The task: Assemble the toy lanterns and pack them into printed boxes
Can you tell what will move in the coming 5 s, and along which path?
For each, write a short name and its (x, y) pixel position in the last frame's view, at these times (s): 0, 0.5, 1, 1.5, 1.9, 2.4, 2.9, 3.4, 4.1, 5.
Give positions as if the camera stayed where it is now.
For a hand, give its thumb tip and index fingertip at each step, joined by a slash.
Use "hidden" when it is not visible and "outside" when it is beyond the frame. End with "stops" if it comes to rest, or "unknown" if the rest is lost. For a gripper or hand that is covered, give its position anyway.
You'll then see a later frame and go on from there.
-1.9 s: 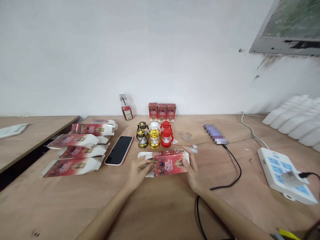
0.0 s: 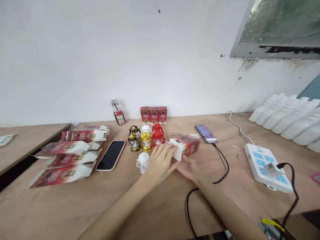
red printed lantern box: (185, 145) (186, 145) (184, 145) (182, 146) (187, 153) (182, 155) (168, 190) (60, 170) (62, 161) (62, 161)
white toy lantern: (143, 162) (143, 162) (143, 162) (143, 162) (143, 162) (143, 162) (143, 162) (143, 162) (147, 166) (151, 171)
left hand: (179, 160)/(178, 149) (176, 161)/(177, 158) (167, 158)/(171, 160) (165, 158)/(164, 165) (164, 166)/(161, 174) (165, 178)/(168, 184) (153, 208)/(160, 198) (51, 180)/(63, 168) unknown
right hand: (181, 155)/(173, 149) (186, 151)/(176, 146) unknown

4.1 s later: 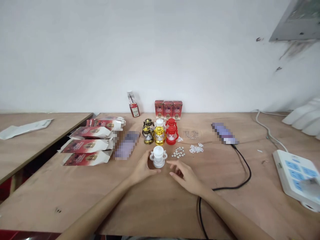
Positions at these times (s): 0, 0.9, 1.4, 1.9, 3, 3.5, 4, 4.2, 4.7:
white toy lantern: (162, 159) (165, 165) (161, 156) (156, 157) (149, 157) (159, 155) (207, 142) (206, 140) (211, 137)
thin wire lantern handle: hidden (172, 171) (179, 160) (176, 166) (195, 142) (191, 134) hidden hidden hidden
right hand: (173, 174)/(167, 164) (167, 178)/(172, 172) (184, 159)/(180, 165) (178, 166)/(178, 173) (197, 142)/(193, 148) (188, 134)/(190, 138) (211, 138)/(204, 137) (212, 139)/(208, 135) (218, 135)/(215, 132)

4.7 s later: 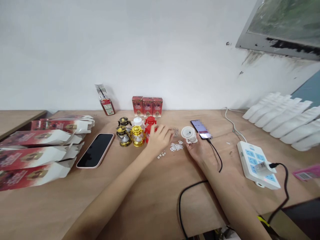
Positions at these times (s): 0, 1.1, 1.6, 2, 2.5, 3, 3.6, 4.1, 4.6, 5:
white toy lantern: (189, 135) (185, 139) (185, 139) (184, 141) (184, 142) (191, 136) (189, 135) (185, 140) (182, 149) (180, 148)
left hand: (172, 134)/(172, 135) (183, 142)/(182, 136) (182, 142)/(181, 137) (182, 145)/(180, 141) (181, 147)/(179, 144) (177, 143)/(175, 144) (178, 147)/(179, 141) (172, 154)/(173, 143) (174, 154)/(176, 142) (168, 151)/(171, 149)
right hand: (195, 133)/(192, 129) (191, 135)/(188, 132) (192, 136)/(190, 134) (191, 138)/(191, 136) (191, 139)/(191, 136) (198, 135)/(195, 133) (198, 134)/(196, 134) (196, 135)/(196, 132) (190, 137)/(186, 142) (191, 137)/(185, 139)

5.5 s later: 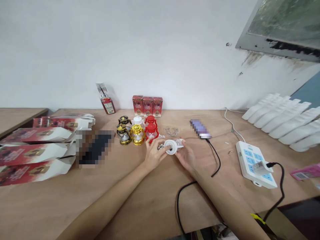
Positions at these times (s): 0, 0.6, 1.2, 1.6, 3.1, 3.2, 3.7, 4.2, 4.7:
white toy lantern: (173, 146) (174, 145) (175, 145) (173, 146) (147, 142) (133, 147) (118, 149) stops
left hand: (168, 150)/(170, 147) (168, 149)/(169, 147) (164, 152)/(164, 151) (162, 150)/(161, 152) (157, 171)/(158, 158) (155, 173)/(155, 163) (153, 172)/(153, 158) (153, 172)/(154, 156) (152, 171)/(153, 155)
right hand: (182, 141)/(182, 139) (183, 139)/(183, 138) (174, 145)/(183, 136) (171, 147)/(181, 136) (145, 144)/(152, 129) (128, 151)/(129, 134) (118, 144)/(111, 130) (160, 108)/(160, 97) (159, 114)/(158, 107)

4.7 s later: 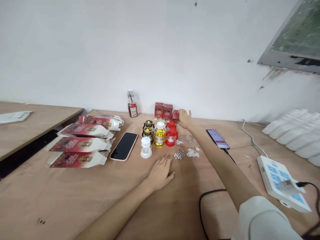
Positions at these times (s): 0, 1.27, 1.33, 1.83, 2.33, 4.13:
red printed lantern box: (177, 116) (175, 176) (176, 176) (178, 179) (179, 177) (176, 174)
right hand: (178, 120)/(178, 114) (171, 197)/(170, 167) (171, 196)/(169, 167) (170, 196)/(169, 171) (171, 197)/(168, 175) (170, 199)/(169, 176)

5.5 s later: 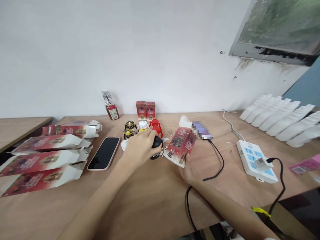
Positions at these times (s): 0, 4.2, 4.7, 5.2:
red printed lantern box: (180, 145) hidden (52, 132) (52, 132)
black toy lantern: (155, 147) (146, 155) stops
right hand: (186, 152)/(171, 146) (162, 169)/(161, 173) stops

